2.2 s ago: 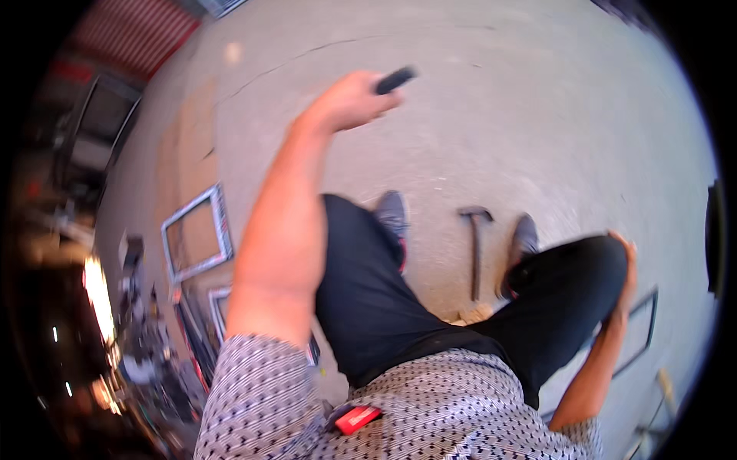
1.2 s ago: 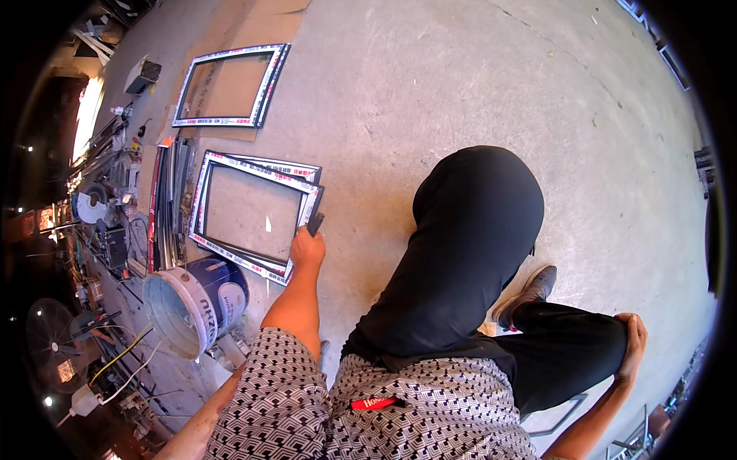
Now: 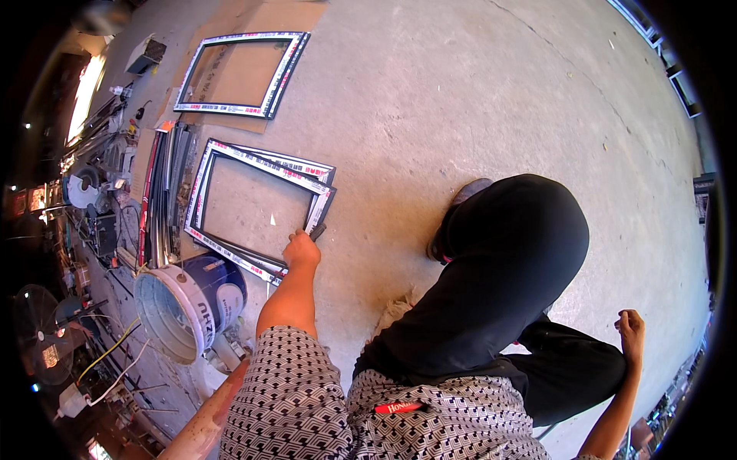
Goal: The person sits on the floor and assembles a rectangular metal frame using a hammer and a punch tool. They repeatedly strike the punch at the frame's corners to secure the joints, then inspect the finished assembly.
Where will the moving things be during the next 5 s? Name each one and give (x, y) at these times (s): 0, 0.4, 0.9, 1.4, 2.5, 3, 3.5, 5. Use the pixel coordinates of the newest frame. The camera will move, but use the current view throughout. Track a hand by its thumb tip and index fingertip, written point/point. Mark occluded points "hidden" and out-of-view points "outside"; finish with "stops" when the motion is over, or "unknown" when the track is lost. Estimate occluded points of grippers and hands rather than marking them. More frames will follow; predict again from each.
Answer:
dark gray rectangular metal frame: (256, 206) (256, 210) (256, 188) (390, 45) (619, 130) (596, 183) (558, 179) (538, 172)
black-handled punch tool: (310, 240) (301, 242) (293, 229) (340, 150) (527, 109) (521, 135) (481, 139) (469, 99)
left hand: (313, 246)/(300, 237) (313, 247)/(297, 239) (309, 231)/(295, 224) (362, 153)/(356, 134) (547, 125)/(548, 110) (537, 150)/(535, 145) (499, 142)/(496, 144) (477, 103)/(479, 95)
right hand: (625, 313)/(620, 317) (622, 308)/(617, 312) (623, 311)/(616, 313) (624, 313)/(617, 315) (618, 332)/(612, 333) (614, 343)/(605, 348) (603, 357)/(595, 363) (515, 222)/(508, 232)

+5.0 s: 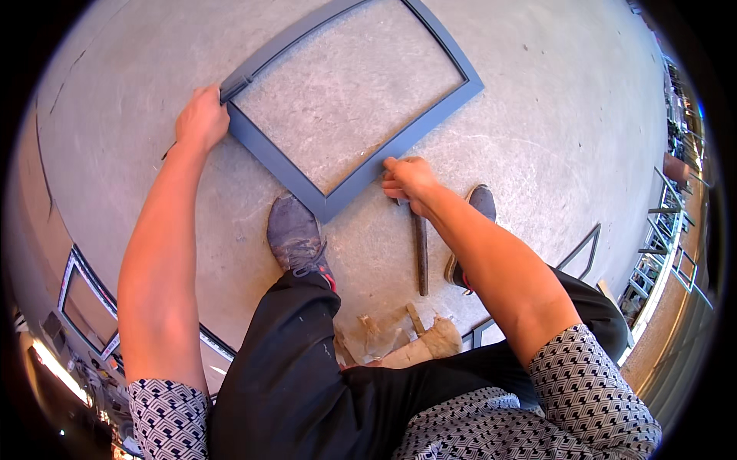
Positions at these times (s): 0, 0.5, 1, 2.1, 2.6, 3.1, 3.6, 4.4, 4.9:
dark gray rectangular metal frame: (344, 98) (354, 98) (347, 78) (341, 91) (331, 97) (318, 99) (329, 101) stops
black-handled punch tool: (212, 109) (212, 117) (247, 161) (273, 172) (281, 184) (282, 188) (239, 205) (187, 291) (210, 264)
rusty claw hammer: (420, 239) (420, 239) (420, 239) (420, 239) (420, 239) (420, 239) (414, 238) (395, 239) (406, 242)
left hand: (221, 103)/(217, 90) (223, 114)/(214, 118) (263, 158)/(249, 172) (298, 159)/(292, 170) (303, 172)/(299, 187) (303, 178)/(302, 190) (261, 194)/(254, 208) (217, 305)/(217, 318) (226, 281)/(227, 292)
right hand: (386, 160)/(391, 171) (392, 149)/(395, 158) (420, 98)/(424, 96) (425, 84)/(428, 75) (415, 75)/(410, 65) (405, 78)/(405, 64) (418, 249)/(428, 244) (378, 233)/(381, 236) (386, 229)/(389, 233)

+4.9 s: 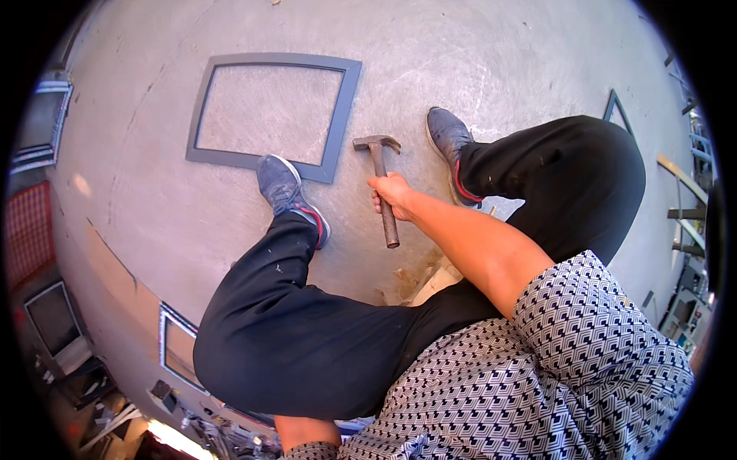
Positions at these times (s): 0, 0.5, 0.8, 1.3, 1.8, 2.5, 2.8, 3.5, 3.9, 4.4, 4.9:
black-handled punch tool: (245, 261) (259, 243) (241, 233) (251, 169) (280, 180) (286, 185) (288, 185) (291, 185) (301, 186) (314, 186) (311, 185)
rusty claw hammer: (382, 184) (384, 182) (377, 189) (361, 210) (352, 220) (351, 224) (351, 225) (350, 225) (365, 220) (352, 187) (359, 191)
left hand: (260, 269)/(265, 278) (264, 234)/(270, 243) (245, 219)/(251, 224) (256, 161)/(262, 161) (292, 174)/(293, 171) (296, 181)/(296, 179) unknown
right hand: (369, 182)/(375, 184) (376, 176)/(381, 182) (370, 183)/(375, 190) (350, 205)/(356, 211) (342, 213)/(347, 222) (340, 218)/(347, 226) (342, 217)/(346, 227) (338, 220)/(347, 227) (359, 213)/(365, 225) (380, 214)/(389, 206) (383, 212)/(400, 203)

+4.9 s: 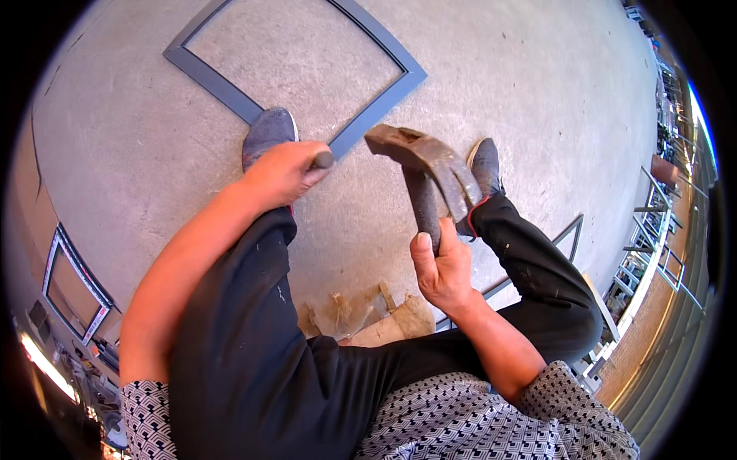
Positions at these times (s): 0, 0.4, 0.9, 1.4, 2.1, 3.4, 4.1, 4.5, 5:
black-handled punch tool: (316, 162) (293, 148) (294, 148) (303, 149) (303, 147) (312, 143) (332, 154) (314, 136) (319, 138)
rusty claw hammer: (424, 206) (426, 207) (418, 205) (414, 205) (417, 207) (418, 199) (415, 208) (439, 193) (428, 197)
left hand: (330, 166)/(323, 165) (306, 149)/(303, 151) (307, 149)/(304, 151) (320, 153)/(315, 154) (317, 150)/(312, 150) (329, 145)/(322, 149) (341, 161)/(334, 158) (330, 134)/(321, 139) (335, 141)/(327, 145)
right hand: (411, 236)/(424, 232) (417, 231)/(422, 235) (410, 229)/(417, 236) (407, 228)/(415, 234) (408, 233)/(419, 235) (410, 225)/(418, 234) (409, 243)/(422, 240) (431, 220)/(435, 230) (420, 223)/(426, 232)

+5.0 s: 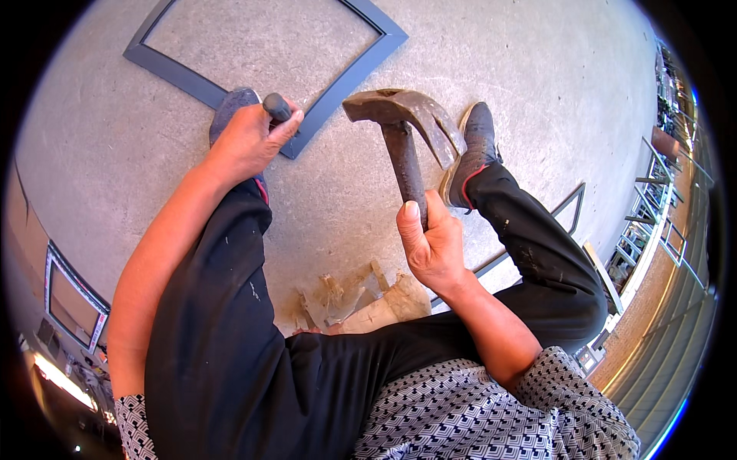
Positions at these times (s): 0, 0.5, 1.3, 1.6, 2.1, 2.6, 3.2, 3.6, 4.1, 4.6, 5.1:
dark gray rectangular metal frame: (264, 48) (264, 48) (264, 48) (264, 48) (264, 48) (264, 48) (259, 39) (266, 33) (278, 17) (263, 26) (261, 31)
black-handled punch tool: (282, 116) (284, 118) (305, 132) (290, 119) (145, 144) (180, 176) (184, 197) (181, 197) (175, 195) (182, 188) (181, 178)
rusty claw hammer: (409, 174) (408, 172) (391, 183) (419, 167) (407, 187) (395, 181) stops
left hand: (300, 118)/(293, 122) (304, 121)/(296, 125) (317, 143)/(310, 139) (304, 118)/(297, 123) (151, 121)/(159, 129) (187, 162)/(189, 173) (194, 183)/(196, 191) (191, 185)/(193, 190) (186, 183)/(187, 194) (191, 176)/(193, 184) (191, 163)/(191, 173)
right hand: (400, 207)/(408, 214) (398, 206)/(407, 214) (394, 222)/(412, 219) (405, 191)/(410, 206) (395, 189)/(401, 203) (393, 57)/(410, 52) (369, 30)/(387, 19) (374, 34)/(393, 27) (373, 48)/(397, 43) (334, 87)/(363, 80) (336, 90)/(355, 92)

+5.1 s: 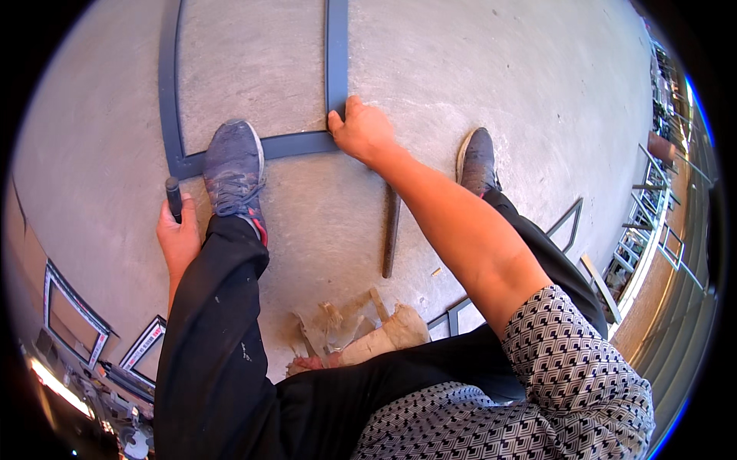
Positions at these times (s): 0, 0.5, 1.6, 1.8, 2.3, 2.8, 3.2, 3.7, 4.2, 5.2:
black-handled punch tool: (176, 209) (151, 149) (285, 143) (289, 141) (297, 137) (298, 135) (305, 134) (329, 135) (338, 138) (305, 119)
rusty claw hammer: (394, 215) (391, 209) (376, 184) (373, 186) (375, 184) (375, 185) (375, 186) (417, 176) (453, 184) (444, 183)
left hand: (185, 194)/(186, 203) (148, 134)/(165, 130) (299, 146)/(296, 138) (305, 145)/(301, 134) (313, 141)/(310, 132) (314, 138)/(310, 130) (321, 139)/(317, 132) (341, 142)/(336, 135) (344, 147)/(340, 141) (319, 119)/(306, 124)
right hand: (333, 117)/(352, 117) (382, 220)/(400, 215) (366, 192)/(375, 193) stops

